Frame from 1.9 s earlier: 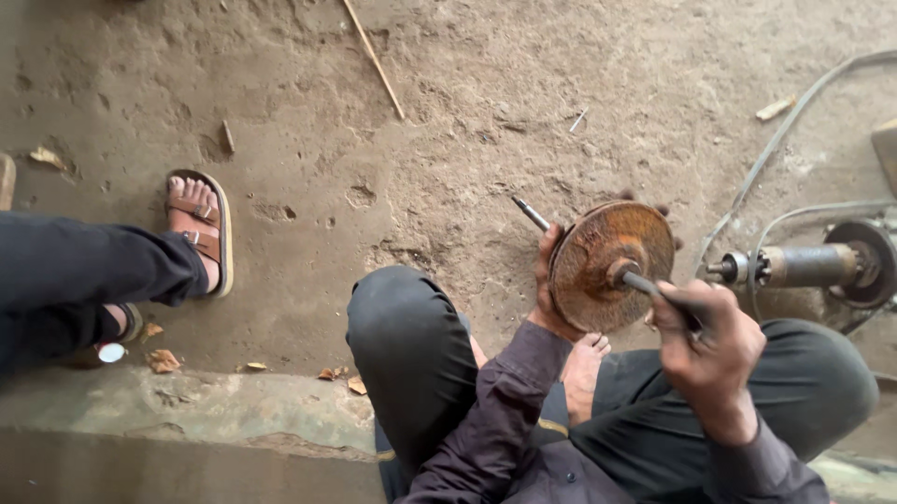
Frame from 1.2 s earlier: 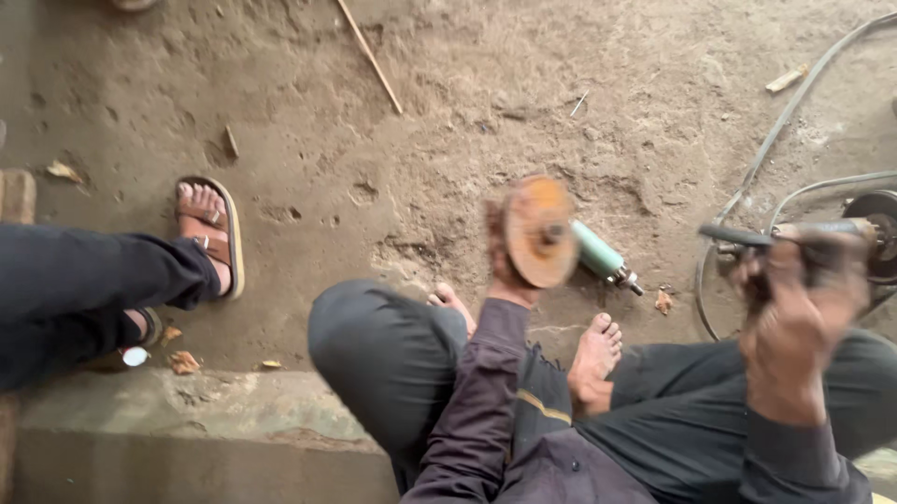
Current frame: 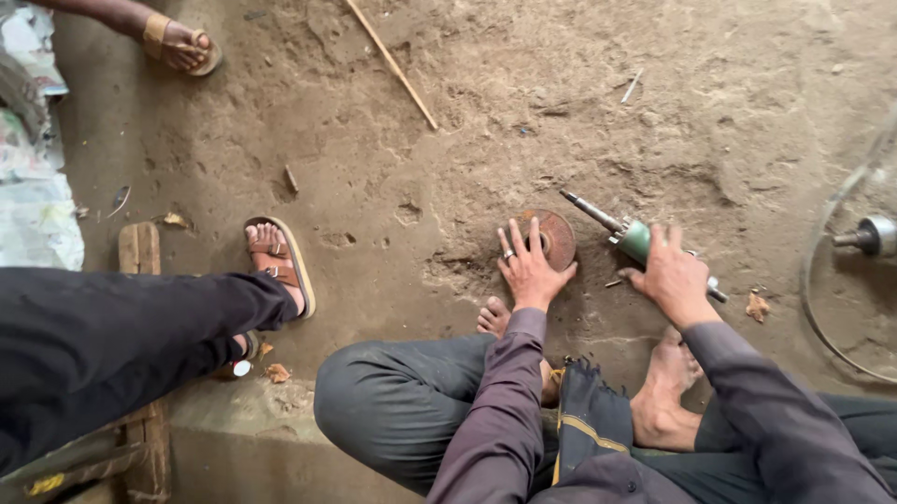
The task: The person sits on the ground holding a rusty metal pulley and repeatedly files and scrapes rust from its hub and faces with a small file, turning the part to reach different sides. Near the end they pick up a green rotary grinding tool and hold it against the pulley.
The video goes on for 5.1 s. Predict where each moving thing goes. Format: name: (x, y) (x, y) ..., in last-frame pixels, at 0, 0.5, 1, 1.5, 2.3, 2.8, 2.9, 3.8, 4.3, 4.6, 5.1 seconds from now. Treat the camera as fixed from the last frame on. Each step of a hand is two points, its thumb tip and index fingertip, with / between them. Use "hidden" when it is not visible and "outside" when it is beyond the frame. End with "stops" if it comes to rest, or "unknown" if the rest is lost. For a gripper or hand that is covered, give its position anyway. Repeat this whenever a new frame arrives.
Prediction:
rusty metal pulley disc: (544, 242) (511, 196) (532, 202) (535, 203) (547, 217) (537, 226) (531, 231) (493, 237) (528, 182) (528, 204) (536, 202)
green cylindrical rotor with steel shaft: (642, 245) (641, 245) (635, 265) (636, 262) (632, 272) (634, 275) (632, 279) (629, 277) (636, 264) stops
left hand: (581, 266)/(536, 207) (505, 190)/(505, 181) (531, 207)/(522, 190) (535, 211)/(523, 190) (546, 235)/(540, 197) (544, 246)/(519, 206) (547, 247)/(516, 211) (480, 219)/(471, 210) (527, 189)/(512, 171) (530, 185)/(511, 174) (542, 190)/(524, 184)
right hand: (622, 266)/(657, 217) (625, 271)/(641, 218) (622, 288)/(627, 235) (621, 286)/(628, 230) (618, 295)/(619, 240) (619, 298)/(623, 244) (616, 300)/(621, 246) (602, 298)/(613, 252) (605, 281)/(627, 241) stops

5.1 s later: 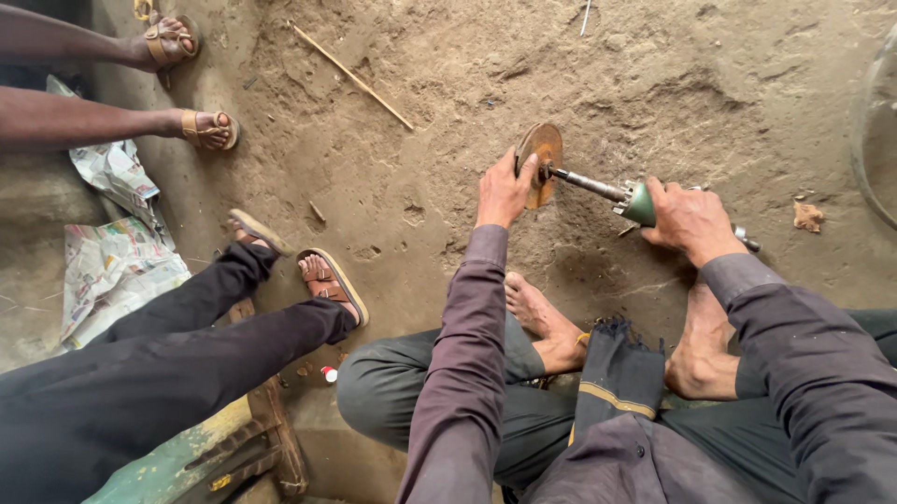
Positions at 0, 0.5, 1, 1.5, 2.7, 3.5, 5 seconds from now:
rusty metal pulley disc: (540, 164) (544, 157) (540, 164) (543, 162) (564, 199) (499, 230) (509, 225)
green cylindrical rotor with steel shaft: (646, 206) (649, 208) (655, 214) (653, 212) (720, 300) (678, 338) (659, 353)
left hand: (539, 150)/(525, 148) (552, 161)/(533, 146) (550, 167)/(530, 151) (557, 164)/(539, 137) (552, 191)/(555, 194) (455, 222)/(462, 252) (491, 222)/(493, 209)
right hand: (632, 231)/(644, 176) (633, 231)/(646, 174) (635, 225)/(641, 168) (631, 176)/(667, 134) (713, 319)/(697, 282) (690, 386)/(671, 292) (660, 395)/(654, 303)

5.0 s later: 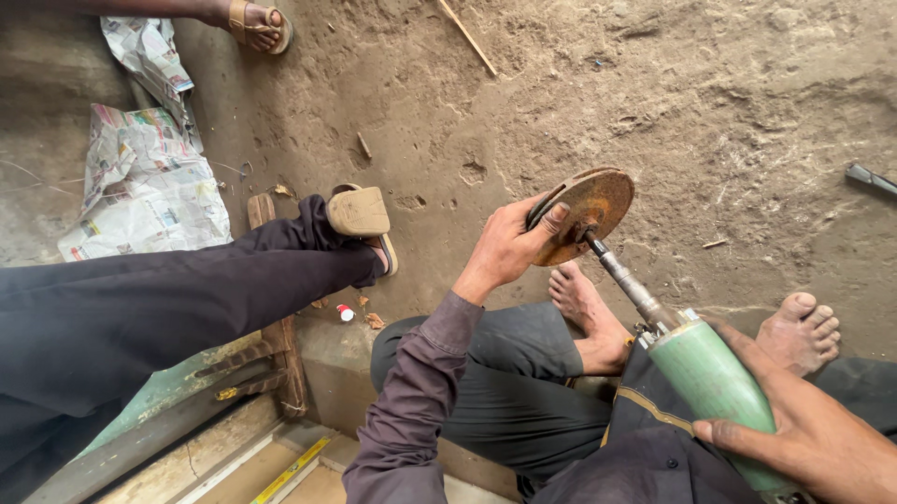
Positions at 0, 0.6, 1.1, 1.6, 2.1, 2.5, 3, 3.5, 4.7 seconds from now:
rusty metal pulley disc: (582, 216) (591, 220) (589, 214) (591, 202) (600, 198) (697, 284) (696, 283) (742, 241) (726, 204)
green cylindrical rotor with steel shaft: (706, 384) (700, 384) (699, 383) (693, 363) (693, 292) hidden hidden hidden hidden
left hand: (566, 209)/(565, 192) (575, 219)/(572, 199) (568, 220)/(564, 198) (572, 216)/(566, 187) (594, 256)/(596, 193) (675, 333)/(717, 345) (664, 323)/(707, 333) (666, 236)/(657, 166) (662, 198)/(655, 149)
right hand: (699, 428)/(711, 329) (688, 428)/(715, 333) (683, 422)/(705, 320) (677, 410)/(713, 309) (672, 339)/(699, 261) (651, 264)/(686, 205) (674, 282)/(704, 229) (676, 244)/(704, 195) (794, 174)/(815, 116)

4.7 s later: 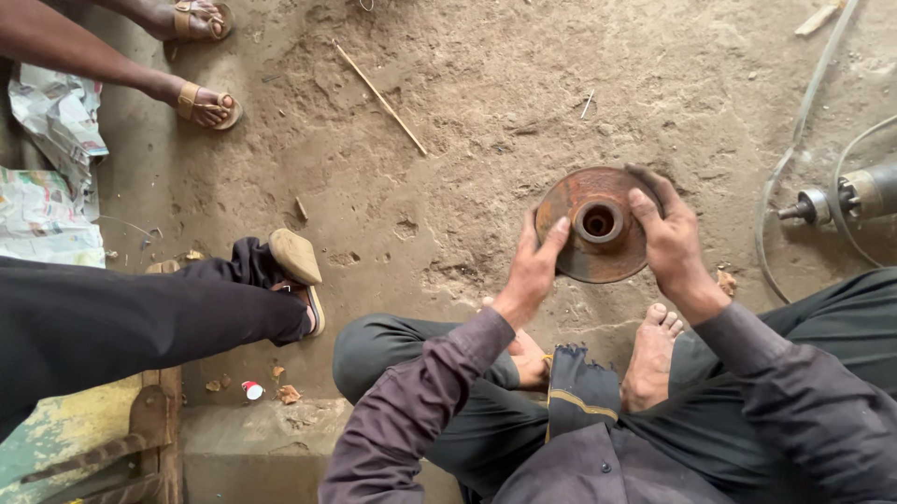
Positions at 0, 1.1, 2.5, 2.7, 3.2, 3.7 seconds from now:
rusty metal pulley disc: (600, 224) (592, 220) (797, 167) (783, 144) (670, 194) (637, 274)
green cylindrical rotor with steel shaft: hidden hidden (592, 244) (585, 242) (575, 240) (552, 232)
left hand: (560, 217)/(548, 195) (544, 206)/(542, 185) (606, 249)/(596, 238) (602, 245)/(591, 234) (585, 234)/(575, 231) (534, 193)/(529, 198)
right hand: (634, 197)/(636, 167) (630, 193)/(625, 169) (856, 149)/(787, 133) (837, 129)/(781, 113) (699, 175)/(690, 163) (614, 259)/(630, 241)

